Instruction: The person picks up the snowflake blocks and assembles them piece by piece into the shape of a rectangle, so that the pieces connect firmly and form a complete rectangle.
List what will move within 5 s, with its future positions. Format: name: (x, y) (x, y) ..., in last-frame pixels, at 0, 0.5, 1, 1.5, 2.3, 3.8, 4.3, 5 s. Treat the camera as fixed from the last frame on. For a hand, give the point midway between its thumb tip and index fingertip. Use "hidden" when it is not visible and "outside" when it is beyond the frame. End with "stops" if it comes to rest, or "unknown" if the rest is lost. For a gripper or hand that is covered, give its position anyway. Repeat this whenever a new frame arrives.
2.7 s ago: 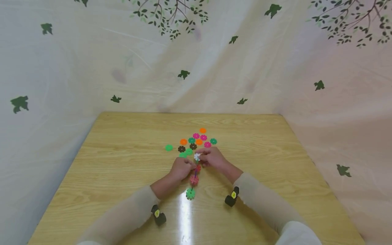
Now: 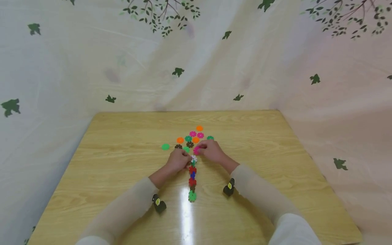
teal snowflake block: (211, 138) (211, 138) (211, 138) (211, 138) (207, 137) (191, 149) stops
right hand: (197, 150) (194, 149) (194, 152) (190, 152) (206, 138) (192, 147) stops

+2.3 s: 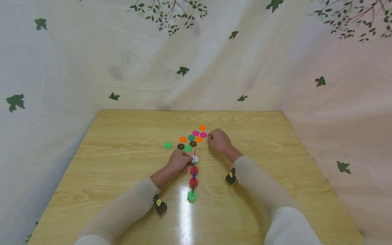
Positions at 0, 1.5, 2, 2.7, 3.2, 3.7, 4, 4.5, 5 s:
teal snowflake block: (211, 137) (195, 149) (195, 149) (194, 149) (194, 151) (196, 152) (196, 152) (198, 150) (197, 149)
right hand: (209, 138) (195, 147) (196, 147) (195, 147) (195, 149) (196, 149) (196, 149) (198, 148) (197, 146)

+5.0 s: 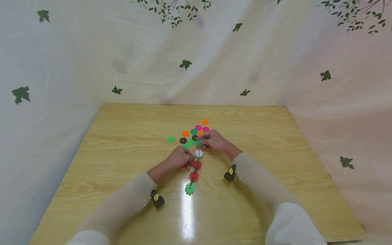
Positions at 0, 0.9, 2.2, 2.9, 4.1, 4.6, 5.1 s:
teal snowflake block: (199, 143) (199, 143) (200, 144) hidden hidden (208, 152) (208, 153)
left hand: (196, 160) (194, 173) (198, 161) (199, 158) (197, 154) stops

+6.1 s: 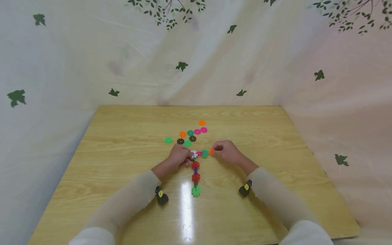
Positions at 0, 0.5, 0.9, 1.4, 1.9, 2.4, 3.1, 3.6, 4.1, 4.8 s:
multicolored snowflake block chain: (196, 171) (196, 171) (196, 171) (196, 170) (196, 171) (196, 171) (196, 170) (196, 170) (203, 167) (210, 179)
white snowflake block: (194, 154) (194, 155) (194, 154) (194, 153) (193, 154) (194, 154) (194, 153) (193, 154) (190, 157) (191, 182)
pink snowflake block: (200, 154) (200, 154) (199, 153) (199, 152) (198, 153) (199, 153) (199, 153) (199, 152) (193, 152) (190, 176)
teal snowflake block: (205, 154) (204, 154) (204, 153) (204, 152) (203, 153) (204, 152) (204, 152) (203, 151) (195, 148) (190, 170)
orange snowflake block: (211, 152) (211, 152) (210, 152) (209, 151) (209, 152) (210, 152) (210, 151) (209, 151) (198, 144) (190, 163)
pink snowflake block: (204, 130) (204, 130) (204, 130) (204, 130) (209, 138) (217, 149) (216, 151) (214, 151) (200, 140) (190, 158)
left hand: (194, 154) (194, 156) (194, 154) (193, 153) (193, 154) (193, 153) (193, 153) (192, 153) (189, 156) (186, 161)
right hand: (212, 153) (210, 153) (209, 152) (207, 134) (210, 137) (217, 148) (216, 149) (213, 148) (202, 139) (189, 155)

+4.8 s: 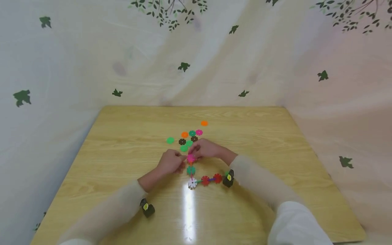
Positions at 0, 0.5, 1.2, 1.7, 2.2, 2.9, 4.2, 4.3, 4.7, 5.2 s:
light green snowflake block: (189, 144) (189, 144) (194, 147) (197, 152) stops
brown snowflake block: (194, 139) (194, 139) (194, 139) (194, 139) (194, 139) (194, 139) (200, 147) (202, 150) (203, 153) (201, 153)
left hand: (187, 161) (190, 157) stops
right hand: (191, 156) (191, 145) (196, 147) (198, 154) (196, 157) (197, 141) (201, 146) (203, 147) (204, 152) (202, 152)

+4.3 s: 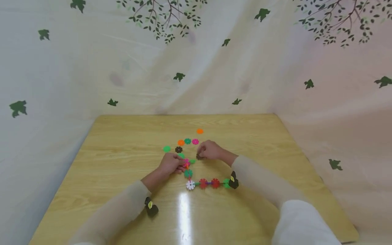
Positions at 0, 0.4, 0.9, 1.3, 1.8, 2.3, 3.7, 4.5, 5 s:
pink snowflake block: (195, 142) (195, 142) (195, 142) (195, 142) (195, 142) (194, 141) (204, 159) stops
right hand: (199, 154) (200, 158) (199, 158) (198, 158) (198, 156) (195, 141) (204, 161) stops

